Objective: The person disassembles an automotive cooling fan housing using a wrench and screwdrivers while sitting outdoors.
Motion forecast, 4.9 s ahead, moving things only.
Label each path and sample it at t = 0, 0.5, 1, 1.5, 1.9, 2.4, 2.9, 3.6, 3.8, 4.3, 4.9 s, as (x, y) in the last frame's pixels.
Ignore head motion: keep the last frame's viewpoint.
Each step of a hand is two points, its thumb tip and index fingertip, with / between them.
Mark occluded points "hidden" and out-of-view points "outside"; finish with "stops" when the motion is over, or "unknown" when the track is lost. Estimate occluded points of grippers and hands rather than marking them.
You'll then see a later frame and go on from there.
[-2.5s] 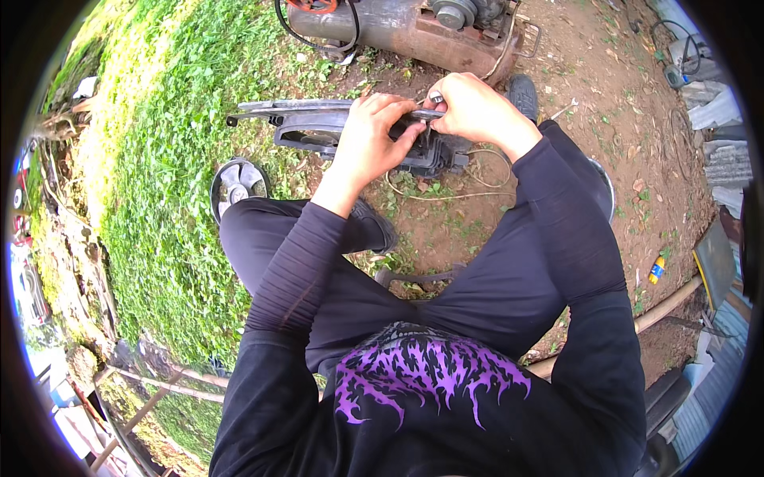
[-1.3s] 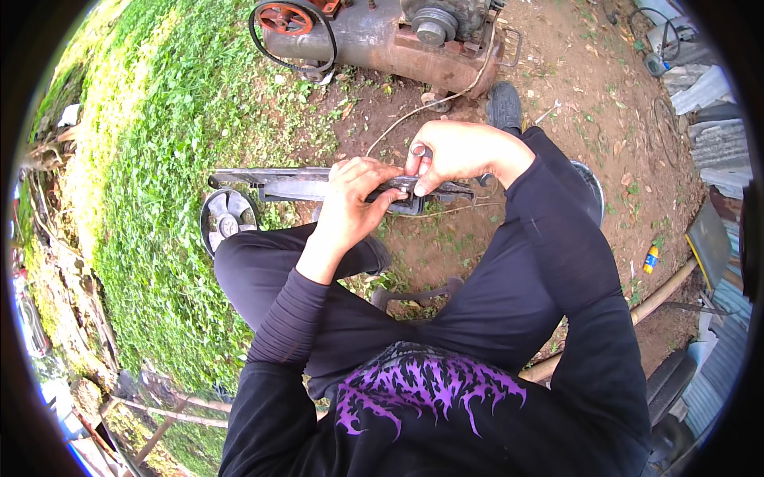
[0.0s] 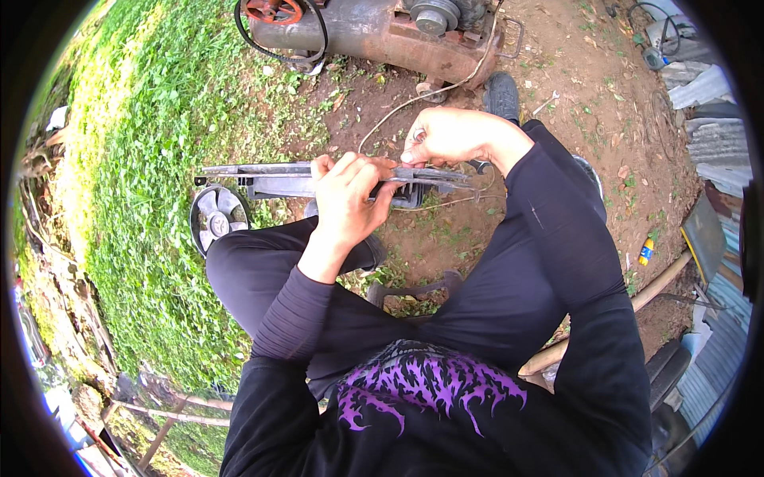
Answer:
black plastic fan housing: (313, 188) (308, 188) (373, 176) (347, 171) (359, 150) (367, 147) (336, 163) (341, 162) (356, 136) (340, 128) (348, 122)
long flat metal bracket: (325, 172) (321, 180) (311, 168) (318, 245) (332, 229) (332, 225) (333, 164) (300, 124) (319, 91) (321, 99) (280, 184)
steel wrench: (475, 165) (435, 117) (454, 163) (476, 183) (480, 161) (483, 163) (423, 140) (437, 113) (441, 104) (451, 85) (452, 77)
left hand: (391, 182)/(385, 181) (395, 193)/(385, 186) (377, 184)/(379, 163) (375, 128)/(374, 127) (381, 130)/(380, 127) (381, 130)/(380, 128) (336, 54)/(327, 54) (376, 252)/(352, 220) (303, 155)/(289, 115) (234, 122)/(223, 122) (171, 206)/(174, 200)
right hand: (405, 162)/(413, 164) (412, 148)/(413, 142) (427, 186)/(420, 175) (418, 226)/(423, 218) (420, 199)/(425, 197) (422, 197)/(430, 196) (426, 161)/(419, 147) (416, 127)/(410, 107) (436, 101)/(435, 80) (432, 112)/(439, 87) (442, 94)/(441, 80)

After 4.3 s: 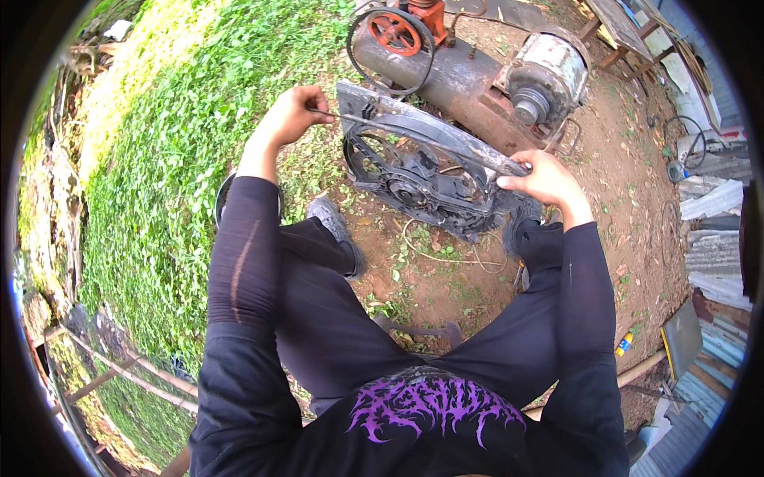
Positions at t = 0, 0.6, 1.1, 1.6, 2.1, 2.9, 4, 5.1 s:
black plastic fan housing: (424, 167) (428, 164) (429, 163) (429, 165) (428, 168) (396, 120) (424, 141) (463, 138)
long flat metal bracket: (408, 134) (344, 195) (253, 161) (295, 149) stops
steel wrench: (525, 167) (525, 159) (529, 162) (525, 165) (527, 167) hidden hidden (577, 159)
left hand: (331, 119)/(320, 114) (237, 168)/(240, 163) (208, 245)/(211, 238) (278, 110)/(263, 96) (341, 98)/(339, 99) (492, 80)/(476, 63) (356, 57)/(359, 61) (544, 206)/(537, 176)
right hand: (506, 184)/(514, 164) (514, 170)/(515, 158) (520, 171)/(523, 161) (517, 176)/(520, 165) (525, 180)/(517, 164) (530, 185)/(523, 174) (494, 163)/(503, 167) (569, 157)/(567, 165)

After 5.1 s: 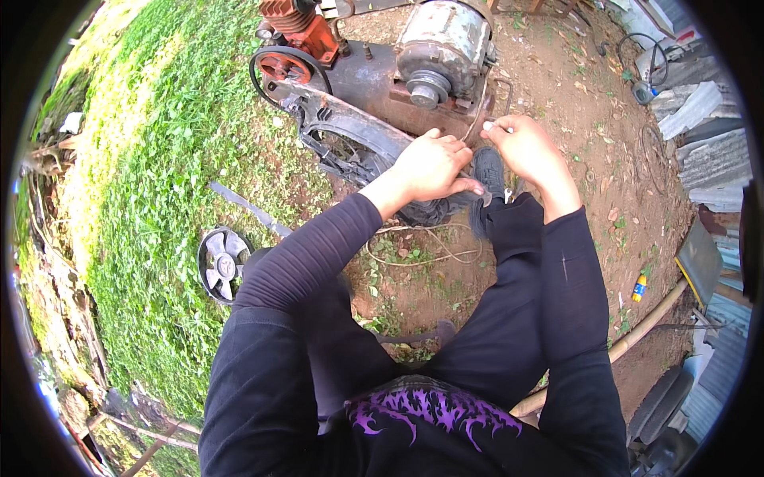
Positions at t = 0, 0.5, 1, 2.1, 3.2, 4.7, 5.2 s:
black plastic fan housing: (368, 153) (401, 149) (380, 162) (364, 167) (357, 172) stops
steel wrench: (499, 128) (495, 122) (505, 107) (438, 119) (373, 146) (369, 181) (398, 231)
left hand: (477, 192)/(461, 162) (393, 112)/(364, 84) (377, 136)/(336, 115) (370, 125)/(360, 126) (360, 129)/(369, 119) (330, 133)/(336, 131) (321, 125)/(325, 119)
right hand: (487, 129)/(491, 138) (511, 133)/(505, 115) (506, 78)/(500, 72) (433, 99)/(431, 102) (356, 160)/(359, 156) (343, 170)/(339, 164) (440, 279)/(441, 277)

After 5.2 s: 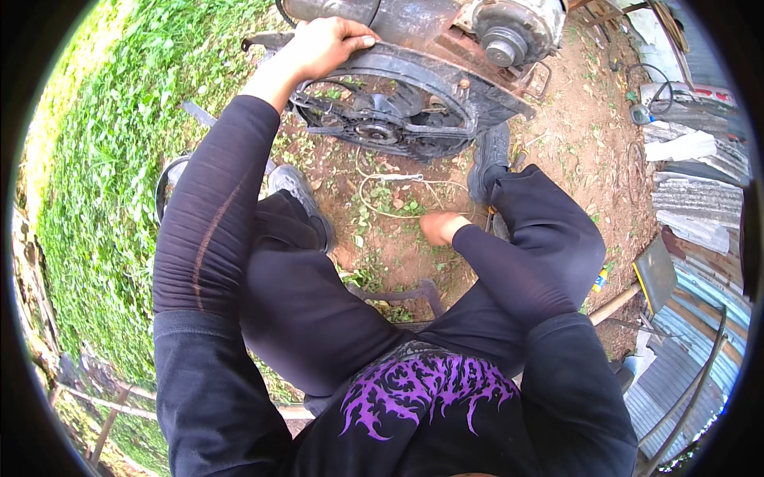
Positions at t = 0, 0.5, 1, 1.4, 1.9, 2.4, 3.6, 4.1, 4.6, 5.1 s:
black plastic fan housing: (388, 103) (387, 101) (389, 102) (387, 106) (402, 108) (402, 107) (393, 109) (394, 110) (391, 111) (386, 113)
steel wrench: (396, 178) (397, 181) (402, 177) (447, 103) (504, 55) (509, 66) (390, 99) (400, 119) (442, 105) (412, 96)
left hand: (371, 40)/(370, 37) (372, 49)/(371, 46) (372, 45)/(373, 41) (368, 51)/(368, 48) (379, 82)/(366, 36) (365, 105)/(377, 40) (334, 97)/(388, 49) (324, 102)/(386, 49) (337, 98)/(387, 50) (319, 105)/(381, 56)
right hand: (435, 235)/(434, 233) (417, 189)/(418, 183) (414, 186)/(415, 184) (483, 92)/(486, 89) (524, 29)/(525, 28) (517, 48)/(521, 49) (411, 105)/(383, 88) (414, 113)/(388, 103) (443, 108)/(423, 102) (400, 100)/(396, 98)

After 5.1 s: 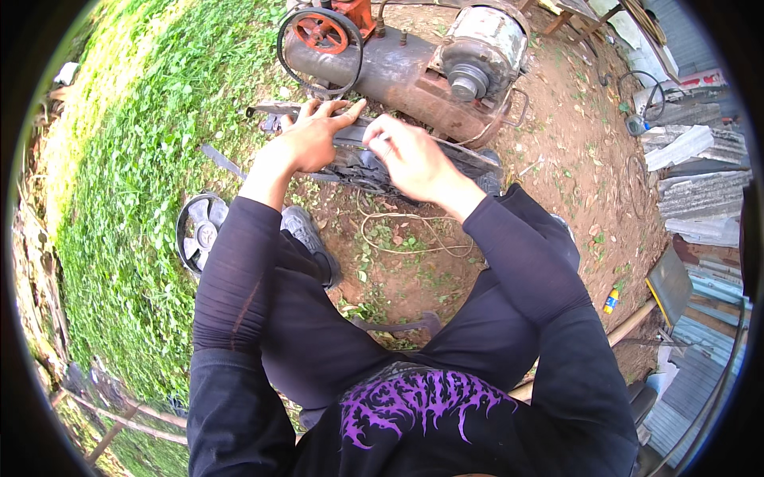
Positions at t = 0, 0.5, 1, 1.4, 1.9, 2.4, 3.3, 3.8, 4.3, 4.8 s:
steel wrench: (382, 138) (421, 135) (458, 133) (455, 135) (357, 170) (400, 134) (471, 129) (477, 134) (474, 140) (414, 115)
left hand: (313, 150)/(363, 105) (317, 149)/(366, 102) (320, 141)/(368, 98) (333, 138)/(369, 96) (312, 143)/(367, 104) (317, 142)/(371, 101) (328, 139)/(369, 100) (323, 136)/(367, 100) (323, 137)/(367, 101) (316, 140)/(369, 105)
right hand: (374, 143)/(372, 141) (389, 84)/(385, 86) (504, 96)/(505, 120) (489, 105)/(491, 128) (355, 176)/(370, 174) (394, 133)/(392, 121) (494, 110)/(488, 107) (508, 125)/(506, 122) (502, 131)/(498, 130) (416, 117)/(406, 108)

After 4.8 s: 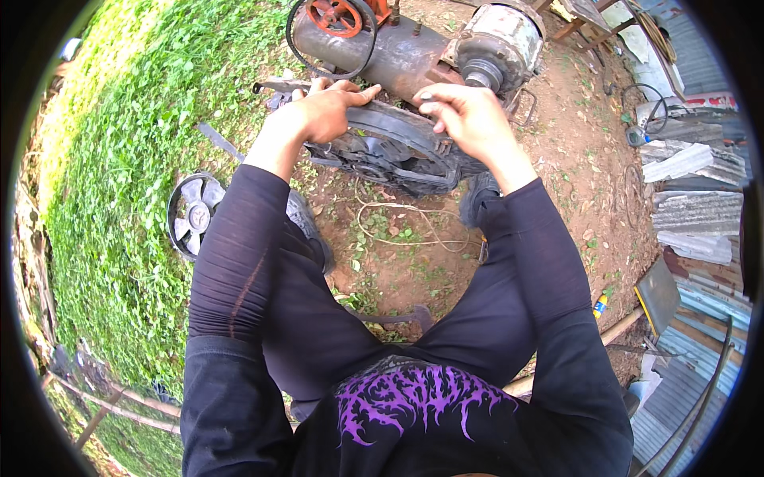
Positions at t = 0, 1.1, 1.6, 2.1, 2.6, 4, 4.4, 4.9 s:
steel wrench: (427, 105) (484, 122) (486, 120) (474, 117) (375, 158) (478, 125) (441, 112) (393, 201)
left hand: (323, 123)/(379, 91) (327, 118)/(381, 82) (332, 113)/(381, 82) (329, 113)/(380, 83) (315, 121)/(374, 91) (326, 114)/(379, 84) (330, 115)/(381, 87) (375, 119)/(399, 98)
right hand: (429, 107)/(419, 97) (513, 107)/(506, 102) (513, 108)/(510, 105) (494, 103)/(488, 98) (382, 156)/(376, 153) (502, 113)/(498, 110) (437, 93)/(430, 83) (409, 203)/(394, 198)

